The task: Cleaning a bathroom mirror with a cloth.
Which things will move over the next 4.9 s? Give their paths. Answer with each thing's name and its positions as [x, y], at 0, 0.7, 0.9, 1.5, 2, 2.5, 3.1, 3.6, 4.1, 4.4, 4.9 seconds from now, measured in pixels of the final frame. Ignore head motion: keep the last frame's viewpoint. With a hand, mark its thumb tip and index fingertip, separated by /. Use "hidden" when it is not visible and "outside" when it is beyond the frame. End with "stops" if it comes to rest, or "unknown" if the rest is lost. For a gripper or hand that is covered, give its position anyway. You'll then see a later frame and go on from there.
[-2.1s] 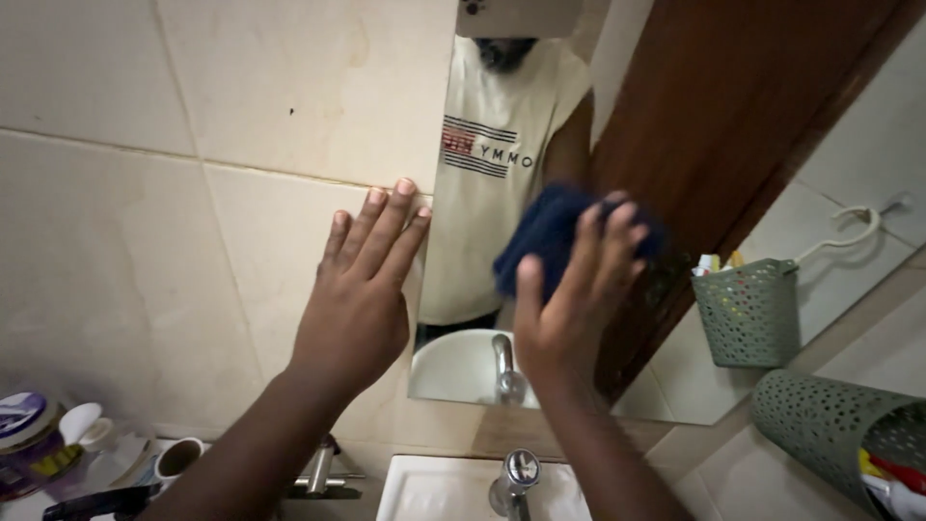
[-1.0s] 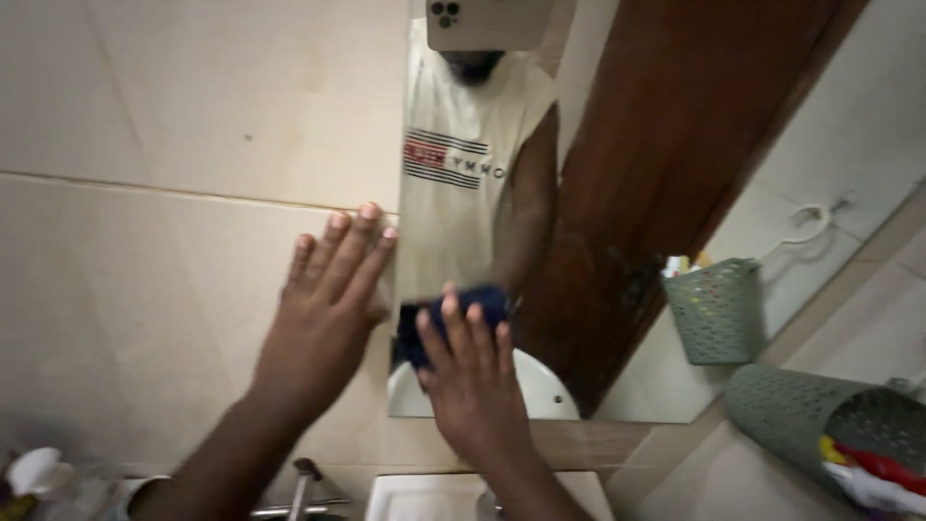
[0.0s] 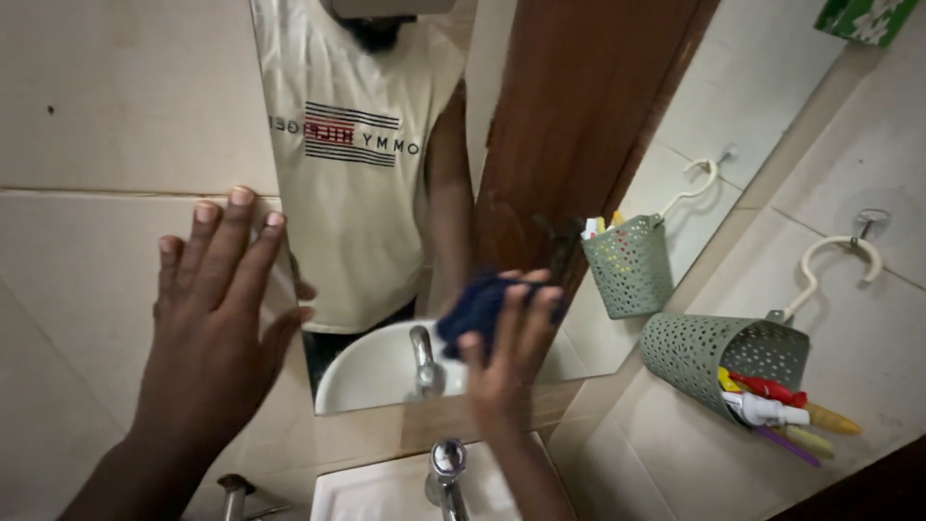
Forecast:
dark blue cloth: [495, 314] [507, 298] [589, 240] [613, 260] [627, 280] [531, 220] [551, 230] [526, 260] [405, 191] [466, 178] [340, 243]
left hand: [305, 314]/[272, 222] [348, 303]/[244, 180] [356, 306]/[257, 185] [362, 305]/[250, 187] [366, 310]/[249, 191] [363, 311]/[245, 192] [360, 314]/[253, 187] [347, 314]/[257, 182] [340, 312]/[248, 186] [338, 313]/[249, 188] [284, 344]/[228, 215]
right hand: [467, 333]/[518, 286] [486, 326]/[511, 277] [575, 249]/[631, 210] [613, 264]/[667, 239] [634, 281]/[683, 270] [507, 242]/[566, 197] [550, 237]/[613, 225] [509, 268]/[556, 238] [361, 234]/[393, 159] [426, 197]/[480, 139] [300, 305]/[284, 239]

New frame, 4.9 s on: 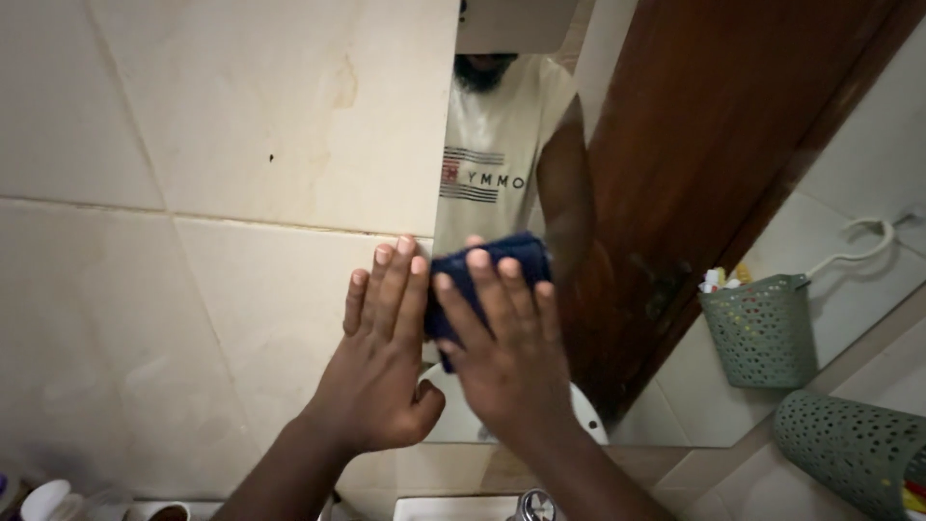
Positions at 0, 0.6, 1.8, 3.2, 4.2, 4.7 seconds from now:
dark blue cloth: [489, 289] [596, 160] [638, 377] [620, 432] [718, 378] [695, 420]
left hand: [428, 380]/[404, 258] [450, 373]/[411, 260] [460, 280]/[432, 202] [486, 293]/[454, 223] [490, 308]/[471, 236] [489, 310]/[476, 239]
right hand: [443, 343]/[444, 282] [544, 176]/[627, 117] [596, 389]/[649, 348] [632, 425]/[672, 429] [741, 383]/[771, 371] [718, 417]/[740, 413]

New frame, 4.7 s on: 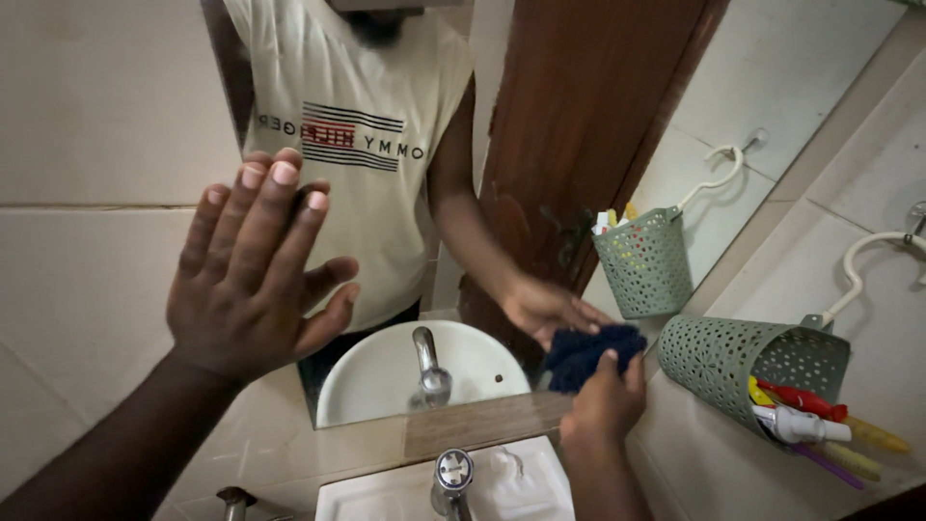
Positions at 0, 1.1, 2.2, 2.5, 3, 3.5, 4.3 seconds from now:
dark blue cloth: [593, 356] [684, 220] [469, 233] [422, 341] [449, 234] [503, 313] [457, 307]
left hand: [348, 275]/[313, 193] [353, 270]/[320, 190] [324, 277]/[289, 192] [299, 275]/[280, 195] [311, 308]/[245, 215] [308, 339]/[273, 216] [236, 331]/[258, 228]
right hand: [611, 350]/[631, 342] [682, 214]/[745, 197] [421, 252]/[483, 200] [385, 372]/[413, 328] [408, 257]/[468, 208] [494, 309]/[548, 289] [463, 299]/[509, 295]

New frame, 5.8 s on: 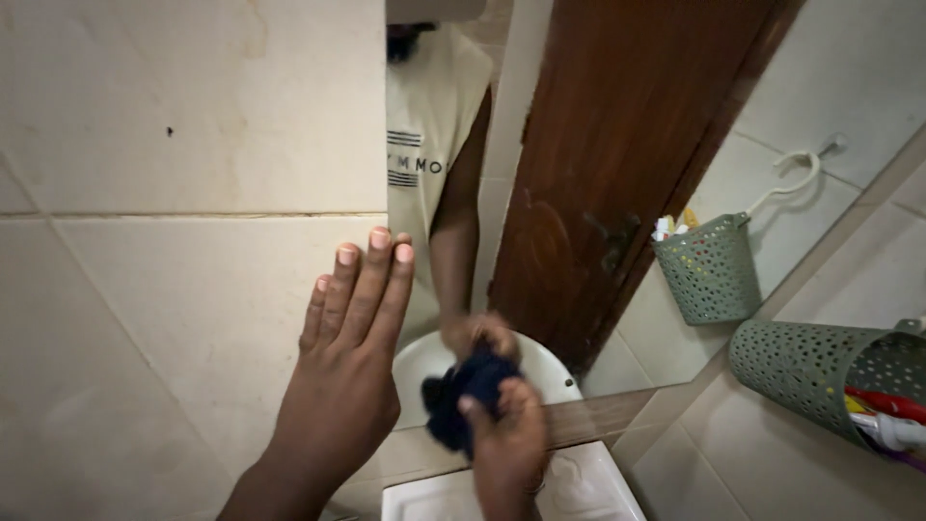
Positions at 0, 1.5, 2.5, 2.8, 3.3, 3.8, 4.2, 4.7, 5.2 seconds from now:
dark blue cloth: [469, 398] [553, 337] [603, 304] [613, 323] [651, 313] [646, 321] [685, 319] [661, 361] [649, 298]
left hand: [358, 356]/[398, 253] [436, 369]/[399, 247] [465, 364]/[392, 252] [466, 366]/[392, 253] [469, 362]/[394, 254] [466, 359]/[391, 252] [471, 357]/[394, 252] stops
right hand: [462, 402]/[495, 388] [559, 342]/[602, 329] [599, 307]/[665, 288] [578, 346]/[631, 303] [640, 313]/[700, 289] [681, 305]/[708, 305] [686, 313]/[739, 297] [669, 353]/[711, 343] [688, 288]/[716, 287]

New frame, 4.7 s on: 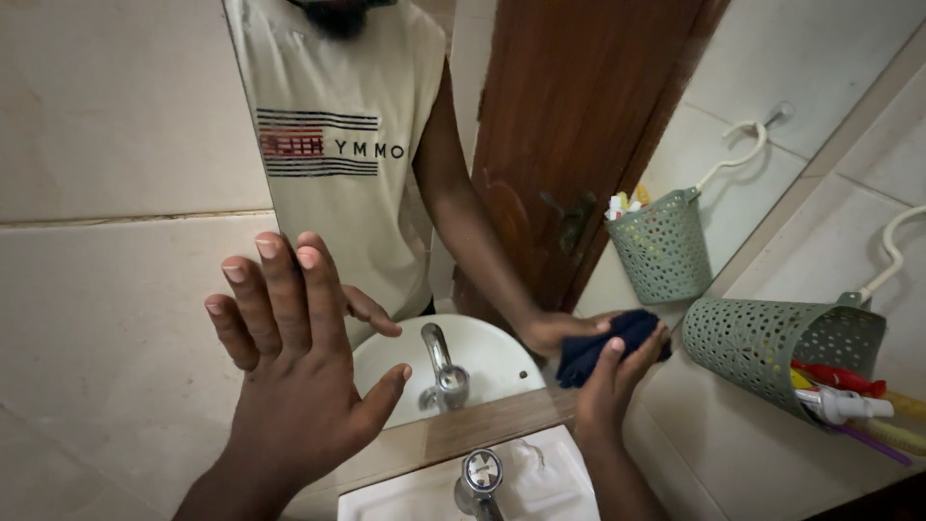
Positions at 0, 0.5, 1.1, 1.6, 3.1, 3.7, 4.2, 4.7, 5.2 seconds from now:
dark blue cloth: [611, 346] [595, 285] [569, 301] [442, 327] [340, 254] [348, 312] [341, 277] [351, 298] [318, 361]
left hand: [405, 365]/[298, 254] [404, 368]/[298, 256] [393, 357]/[287, 256] [388, 369]/[282, 257] [270, 385]/[195, 256] [278, 392]/[217, 257] [286, 395]/[215, 254] [319, 374]/[262, 258] [297, 373]/[287, 312]
right hand: [617, 338]/[659, 325] [630, 274]/[660, 270] [558, 297]/[617, 264] [406, 386]/[408, 332] [311, 315]/[274, 262] [319, 368]/[292, 344] [304, 336]/[278, 295] [316, 331]/[325, 287] [314, 368]/[330, 338]

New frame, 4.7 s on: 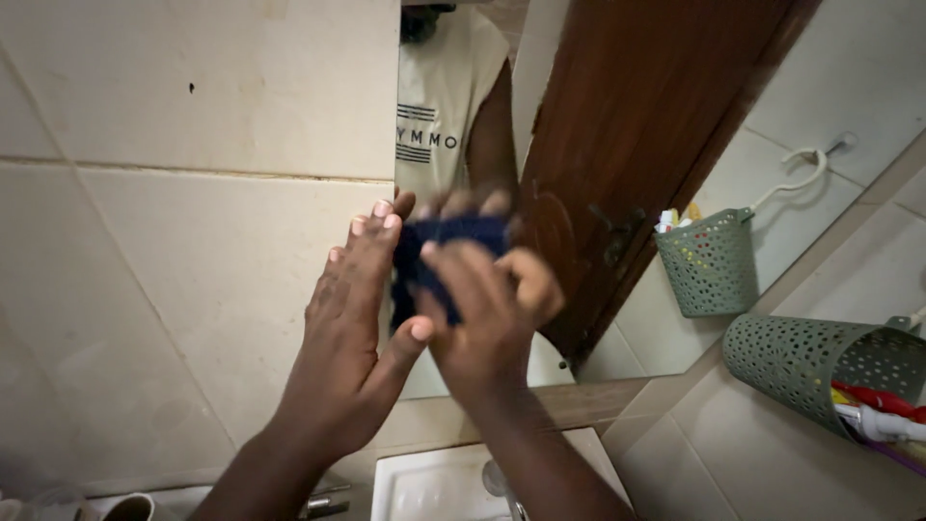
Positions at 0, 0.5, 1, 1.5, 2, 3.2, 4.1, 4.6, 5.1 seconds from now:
dark blue cloth: [446, 263] [415, 314] [406, 249] [419, 291] [435, 258] [422, 186] [431, 221] [428, 270] [428, 343]
left hand: [428, 319]/[385, 218] [402, 320]/[399, 266] [429, 315]/[384, 254] [421, 314]/[380, 298] [428, 292]/[382, 258] [419, 208]/[375, 188] [429, 237]/[377, 222] [431, 276]/[388, 271] [428, 357]/[393, 344]
right hand: [412, 289]/[426, 250] [406, 323]/[423, 297] [421, 241]/[433, 239] [524, 253]/[510, 249] [645, 307]/[649, 286] [635, 317]/[639, 292] [599, 361]/[604, 327] stops

